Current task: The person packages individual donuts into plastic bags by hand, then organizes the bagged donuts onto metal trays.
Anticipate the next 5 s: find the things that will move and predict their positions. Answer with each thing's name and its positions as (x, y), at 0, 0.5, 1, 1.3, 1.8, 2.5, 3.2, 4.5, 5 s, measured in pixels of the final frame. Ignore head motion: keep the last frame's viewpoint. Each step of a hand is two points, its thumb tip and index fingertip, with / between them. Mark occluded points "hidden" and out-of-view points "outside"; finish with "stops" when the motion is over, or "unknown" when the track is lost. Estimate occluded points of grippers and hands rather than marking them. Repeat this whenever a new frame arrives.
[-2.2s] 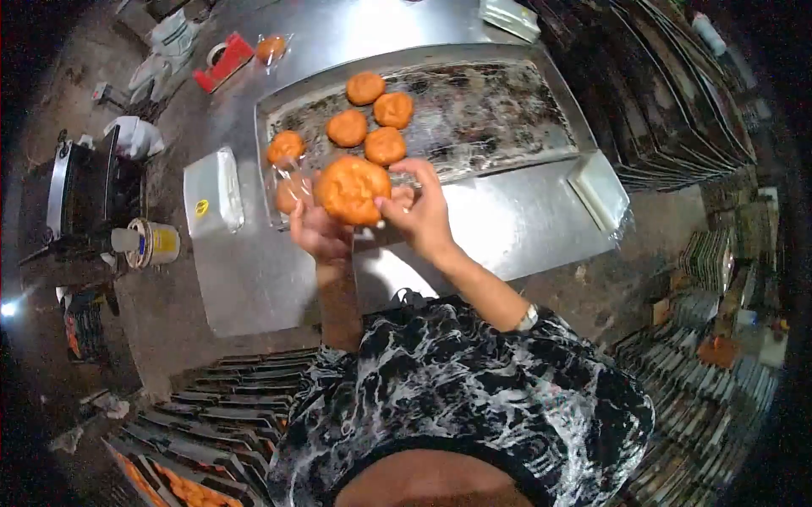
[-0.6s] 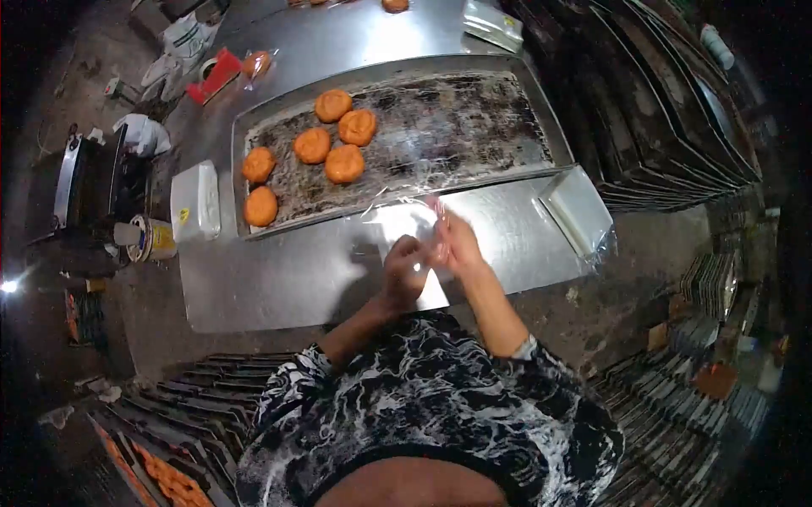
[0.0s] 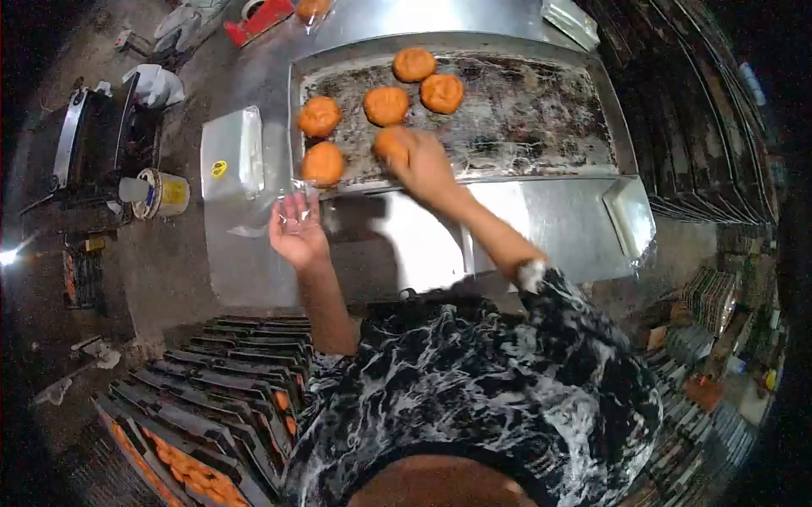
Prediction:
round golden donut: (393, 144) (410, 175) hidden hidden hidden hidden hidden hidden hidden
round golden donut: (386, 105) (386, 105) (386, 105) (386, 105) (386, 105) (343, 175) hidden hidden hidden
round golden donut: (414, 65) (414, 65) (414, 65) (414, 65) (414, 65) (414, 65) (414, 65) (414, 65) (357, 164)
clear plastic bag: (279, 212) (392, 171) hidden hidden hidden hidden hidden hidden hidden
clear plastic bag: hidden hidden hidden (506, 229) (485, 166) (305, 183) hidden hidden hidden
clear plastic bag: hidden hidden hidden hidden hidden hidden (484, 241) (295, 166) (324, 139)
left hand: (279, 209)/(285, 197) (418, 188)/(437, 171) (495, 255)/(492, 249) (522, 254)/(519, 253) (486, 225)/(484, 215) (296, 185)/(303, 166) (494, 269)/(494, 259) (294, 161)/(297, 152) (313, 151)/(338, 126)
right hand: (394, 165)/(400, 136) (441, 209)/(456, 180) (505, 236)/(502, 225) (524, 267)/(520, 258) (509, 183)/(485, 170) (365, 207)/(350, 182) (496, 97)/(502, 63) (388, 109)/(385, 70) (364, 186)/(376, 124)

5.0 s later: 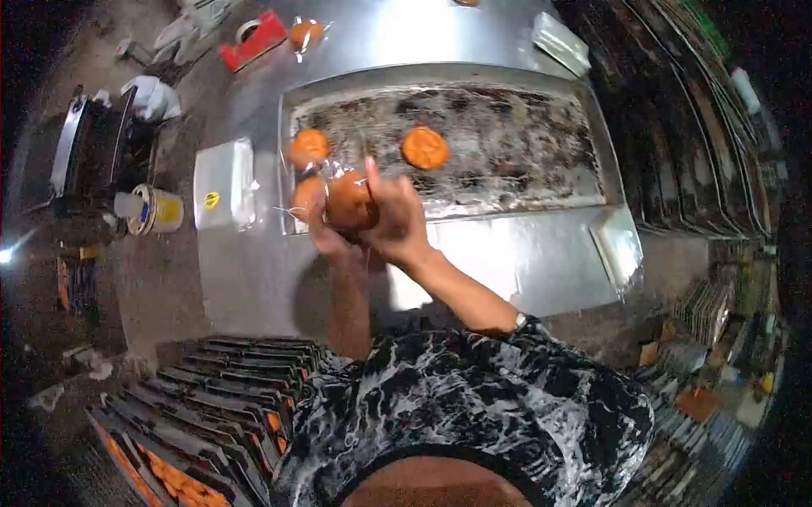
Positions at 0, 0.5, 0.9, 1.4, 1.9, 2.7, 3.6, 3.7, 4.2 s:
round golden donut: (351, 203) (441, 170) hidden hidden hidden hidden hidden hidden hidden
round golden donut: (425, 148) (425, 148) (425, 148) (425, 148) (413, 146) (476, 192) hidden hidden hidden
clear plastic bag: (324, 193) (472, 175) hidden hidden hidden hidden hidden hidden hidden
clear plastic bag: hidden hidden (472, 269) (505, 231) (286, 243) (481, 187) hidden hidden hidden
clear plastic bag: hidden hidden hidden hidden hidden hidden (479, 256) (453, 257) (281, 266)
left hand: (314, 205)/(336, 179) (466, 267)/(461, 253) (486, 276)/(486, 273) (514, 275)/(512, 269) (280, 239)/(284, 233) (469, 282)/(466, 272) (481, 278)/(483, 274) (453, 272)/(454, 268) (271, 266)/(276, 258)
right hand: (360, 236)/(371, 179) (480, 161)/(477, 154) (493, 305)/(489, 292) (530, 244)/(512, 230) (397, 168)/(414, 141) (489, 159)/(489, 152) (488, 264)/(478, 264) (466, 254)/(459, 257) (313, 244)/(306, 232)

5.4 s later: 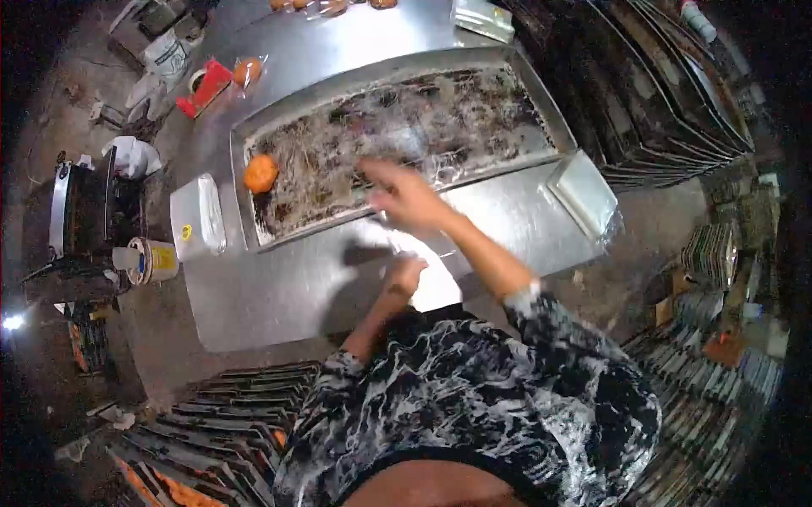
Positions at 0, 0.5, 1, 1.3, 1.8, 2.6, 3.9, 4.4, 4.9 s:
round golden donut: (260, 174) (260, 174) (260, 174) (241, 197) (233, 209) hidden hidden hidden hidden
metal tray full of donuts: hidden hidden hidden hidden hidden hidden outside outside (141, 425)
round golden donut: hidden hidden hidden hidden hidden hidden hidden outside (167, 479)
round golden donut: hidden hidden hidden hidden hidden hidden hidden outside (158, 501)
round golden donut: hidden hidden hidden hidden hidden hidden hidden outside (183, 445)
round golden donut: hidden hidden hidden hidden hidden hidden hidden outside (134, 470)
clear plastic bag: (409, 253) (427, 249) (235, 255) (178, 297) (206, 210) hidden hidden hidden hidden
left hand: (428, 270)/(425, 264) (437, 255)/(435, 253) (222, 251)/(229, 245) (174, 300)/(179, 294) (233, 216)/(256, 205) (271, 457)/(271, 446) (286, 493)/(281, 486) (226, 503)/(223, 484) (193, 388)/(187, 374)
right hand: (378, 203)/(375, 190) (447, 259)/(451, 260) (253, 210)/(250, 195) (225, 215)/(223, 191) (259, 234)/(250, 188) (159, 485)/(152, 475) outside/(113, 497) (140, 504)/(127, 485) (191, 453)/(189, 434)

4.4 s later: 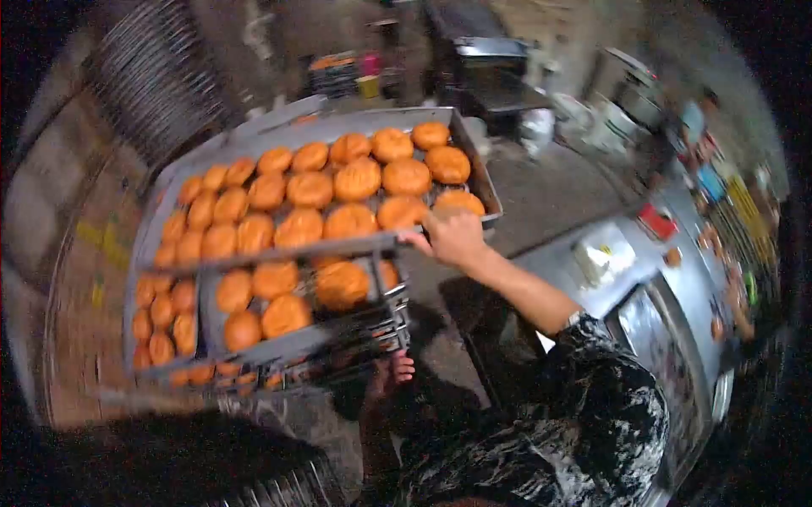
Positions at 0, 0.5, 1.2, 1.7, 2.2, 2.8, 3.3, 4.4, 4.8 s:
metal tray full of donuts: (311, 193) (520, 286) (606, 335) (617, 344) (610, 345) stops
round golden donut: (255, 234) (464, 305) (587, 336) (606, 351) (606, 357) (606, 357) (606, 357) (616, 372) (599, 348)
round golden donut: (219, 242) (429, 284) (576, 306) (596, 324) stops
round golden donut: (299, 229) (499, 329) (595, 369) (611, 381) stops
round golden donut: (231, 205) (434, 244) (594, 288) (611, 307) stops
round golden donut: (190, 247) (376, 258) (561, 273) (580, 289) stops
clear plastic bag: hidden hidden hidden hidden hidden (583, 430) (616, 408) (645, 347) (624, 351)
left hand: (387, 360)/(409, 354) (489, 309)/(491, 297) (544, 359)/(544, 361) (583, 325)/(588, 312) (551, 409)/(558, 407) (585, 435)/(583, 435) (597, 424)/(601, 420) (632, 364)/(637, 370) (611, 378)/(610, 387)
right hand: (406, 240)/(436, 228) (612, 386)/(632, 386) (623, 432)/(630, 440) (599, 367)/(609, 373) (572, 413)/(576, 429) (572, 444)/(574, 437) (617, 420)/(616, 410) (634, 372)/(650, 384) (621, 382)/(628, 379)

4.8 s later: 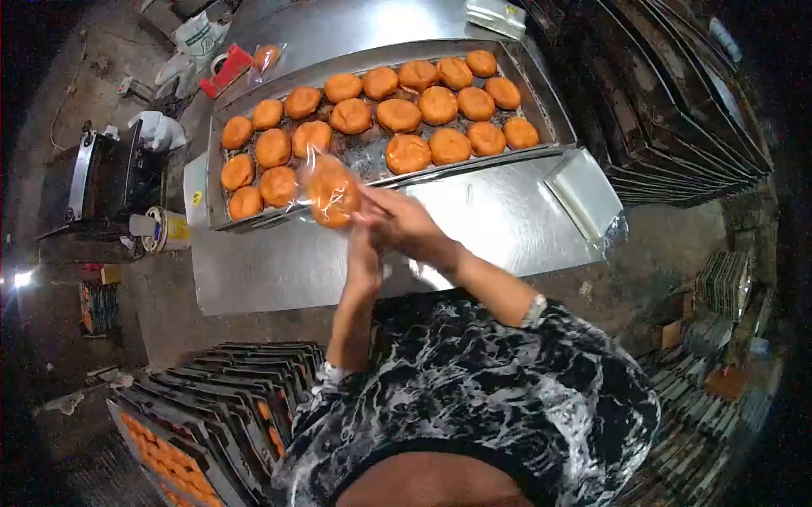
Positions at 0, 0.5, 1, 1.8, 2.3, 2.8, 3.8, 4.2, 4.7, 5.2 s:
round golden donut: (320, 174) (320, 174) (320, 174) (312, 175) (307, 208) (298, 12) hidden hidden hidden hidden
round golden donut: (407, 153) (407, 153) (407, 153) (407, 153) (407, 153) (407, 153) (407, 153) (279, 185) (295, 190) hidden
clear plastic bag: hidden (436, 242) (443, 230) (223, 247) (257, 204) (272, 23) hidden hidden hidden hidden
clear plastic bag: hidden hidden hidden hidden hidden (394, 244) (277, 196) (225, 197) (265, 191) hidden
left hand: (366, 213)/(385, 205) (441, 241)/(437, 240) (443, 228)/(440, 224) (222, 238)/(234, 229) (256, 214)/(264, 185) (405, 268)/(402, 259) (260, 207)/(269, 201) (222, 206)/(228, 186) (317, 222)/(324, 204) (374, 244)/(381, 246)
right hand: (373, 203)/(377, 181) (449, 270)/(447, 263) (456, 232)/(453, 234) (298, 183)/(310, 158) (281, 201)/(305, 162) (292, 162)/(288, 138) (304, 185)/(310, 177) (253, 196)/(269, 146) (280, 182)/(287, 163) (371, 271)/(374, 265)

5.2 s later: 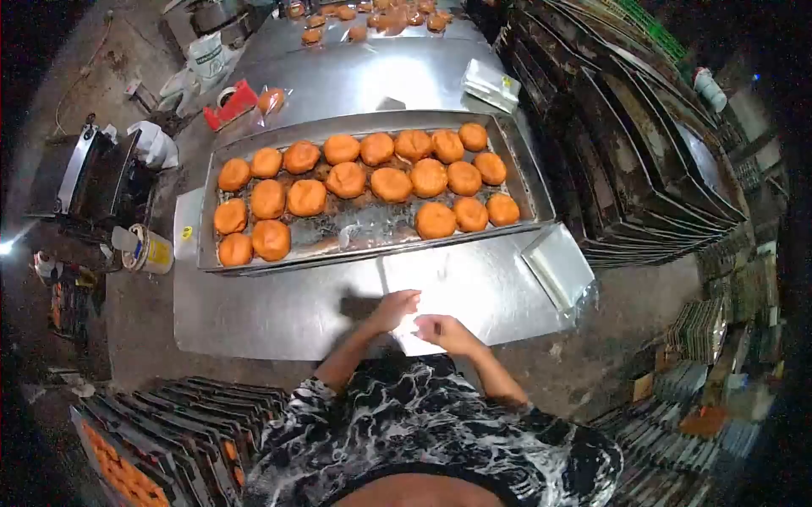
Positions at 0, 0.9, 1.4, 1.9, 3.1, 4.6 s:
round golden donut: (306, 198) (306, 198) (288, 270) (357, 207) hidden hidden
clear plastic bag: (406, 311) (251, 286) (237, 259) (330, 222) hidden hidden
clear plastic bag: hidden hidden hidden (375, 310) (213, 286) hidden
left hand: (421, 304)/(424, 305) (244, 281)/(247, 272) (239, 271)/(252, 248) (374, 313)/(376, 306) (213, 289)/(219, 280) (185, 287)/(178, 283)
right hand: (423, 328)/(421, 323) (282, 247)/(287, 225) (281, 294)/(265, 270) (350, 185)/(352, 183) (231, 269)/(232, 265) (320, 320)/(322, 311)

